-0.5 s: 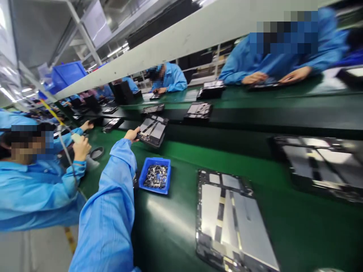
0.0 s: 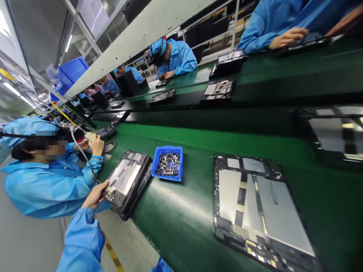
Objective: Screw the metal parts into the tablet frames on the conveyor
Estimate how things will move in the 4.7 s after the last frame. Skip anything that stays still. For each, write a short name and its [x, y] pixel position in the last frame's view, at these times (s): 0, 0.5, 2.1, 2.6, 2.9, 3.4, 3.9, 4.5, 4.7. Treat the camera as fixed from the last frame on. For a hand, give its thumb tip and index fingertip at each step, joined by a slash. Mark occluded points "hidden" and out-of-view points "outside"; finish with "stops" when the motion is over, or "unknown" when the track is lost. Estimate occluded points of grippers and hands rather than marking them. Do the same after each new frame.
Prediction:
cream electric screwdriver: hidden hidden hidden hidden hidden hidden [350, 223] [304, 150] [321, 144]
open tablet frame on black tray: [127, 180] hidden hidden hidden hidden [136, 173] stops
left hand: [115, 177]/[111, 187] [291, 250]/[293, 257] [227, 180]/[223, 178] unknown

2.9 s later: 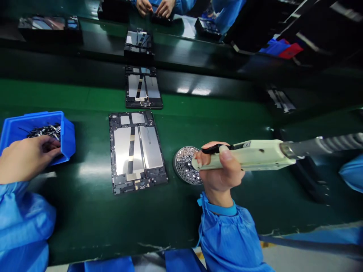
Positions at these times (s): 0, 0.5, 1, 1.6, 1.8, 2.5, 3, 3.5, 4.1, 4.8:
cream electric screwdriver: [247, 156] [201, 194] [163, 153] [138, 80] [149, 72] [264, 10] [277, 8] [261, 21] [112, 61] [106, 76]
small metal part: hidden hidden hidden hidden hidden [104, 124] [105, 113] [109, 118] [113, 120] [114, 120]
left hand: [55, 145]/[51, 147] [62, 146]/[60, 147] unknown
right hand: [220, 146]/[205, 147] [182, 184]/[158, 168] [145, 141]/[132, 141] [120, 65]/[113, 84] [124, 61]/[120, 78] [198, 1]/[171, 44] outside/[181, 39] outside/[178, 42] [81, 54]/[96, 81] [84, 77]/[92, 90]

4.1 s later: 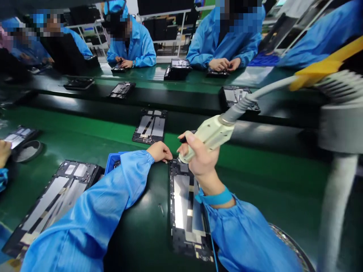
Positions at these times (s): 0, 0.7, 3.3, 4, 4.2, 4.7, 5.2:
cream electric screwdriver: [209, 136] [189, 136] hidden outside outside outside outside
open tablet frame: [150, 126] [150, 126] [174, 190] [206, 235] stops
left hand: [172, 159]/[171, 160] [169, 158]/[171, 161] [154, 192]/[151, 185] [162, 201]/[154, 194] [159, 200]/[154, 197] [160, 200]/[155, 195] [188, 203]/[184, 203]
right hand: [186, 130]/[186, 143] [171, 134]/[171, 141] outside outside/[350, 252] outside/[349, 255] outside/[335, 250] outside

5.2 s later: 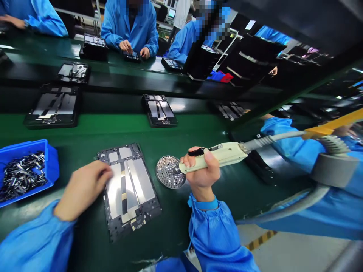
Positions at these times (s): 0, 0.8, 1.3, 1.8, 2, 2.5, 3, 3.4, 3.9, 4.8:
cream electric screwdriver: [216, 157] [226, 158] [211, 156] [206, 156] [206, 155] [204, 156] [206, 161] [155, 242] [146, 242] [207, 156]
small metal part: [94, 184] [94, 184] [94, 184] [94, 184] [94, 184] [94, 184] [90, 191] [86, 197] [97, 184] [116, 160]
left hand: [112, 171]/[112, 174] [167, 171]/[170, 174] [111, 172]/[110, 173] [85, 178]/[85, 179] [83, 181]/[83, 180] [89, 182]/[87, 183] [92, 184]/[91, 186] [94, 188]/[93, 189] [113, 163]/[117, 165] [114, 159]/[112, 159]
right hand: [208, 151]/[191, 152] [214, 151]/[198, 153] [196, 151]/[186, 153] [191, 151]/[181, 154] [190, 151]/[181, 154] [188, 151]/[180, 154] [195, 156]/[183, 156] [151, 252]/[131, 231] [140, 250]/[126, 233] [190, 151]/[181, 154]

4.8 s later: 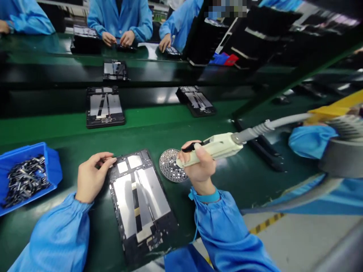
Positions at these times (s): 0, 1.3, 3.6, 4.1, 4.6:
cream electric screwdriver: [213, 149] [181, 158] hidden [208, 163] [217, 148]
open tablet frame: [141, 206] [141, 206] hidden [72, 107] [72, 107]
open tablet frame: [105, 106] [105, 106] [105, 106] [91, 113] [63, 126]
small metal part: [116, 159] [110, 167] hidden hidden hidden
left hand: [115, 158]/[113, 157] [111, 165]/[111, 167] unknown
right hand: [194, 145]/[184, 148] [169, 151]/[158, 148] unknown

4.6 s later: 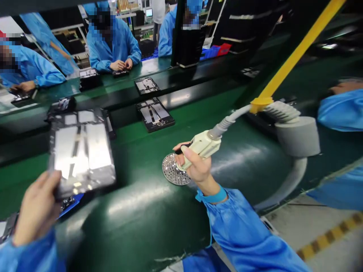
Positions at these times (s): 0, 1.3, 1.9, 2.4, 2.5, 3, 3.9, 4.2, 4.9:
cream electric screwdriver: [200, 148] [185, 155] [136, 217] [132, 226] [132, 226] [190, 156] [183, 150] [183, 151] [140, 149]
open tablet frame: [81, 153] [141, 188] stops
small metal part: hidden hidden [68, 183] [138, 170] [143, 169] [139, 174] [116, 163] [116, 162] [119, 161]
left hand: [75, 176]/[82, 175] [70, 190]/[67, 192] [64, 182]/[66, 179] [136, 174]/[138, 172] [141, 174]/[144, 171] [139, 179]/[142, 177] [116, 164]/[116, 164] [114, 162]/[114, 162] [116, 162]/[117, 164]
right hand: [182, 147]/[180, 152] [171, 155]/[168, 157] [132, 223]/[125, 216] [126, 232]/[123, 222] [125, 234]/[123, 224] [183, 155]/[173, 157] [171, 149]/[168, 152] [171, 150]/[167, 154] [128, 149]/[128, 151]

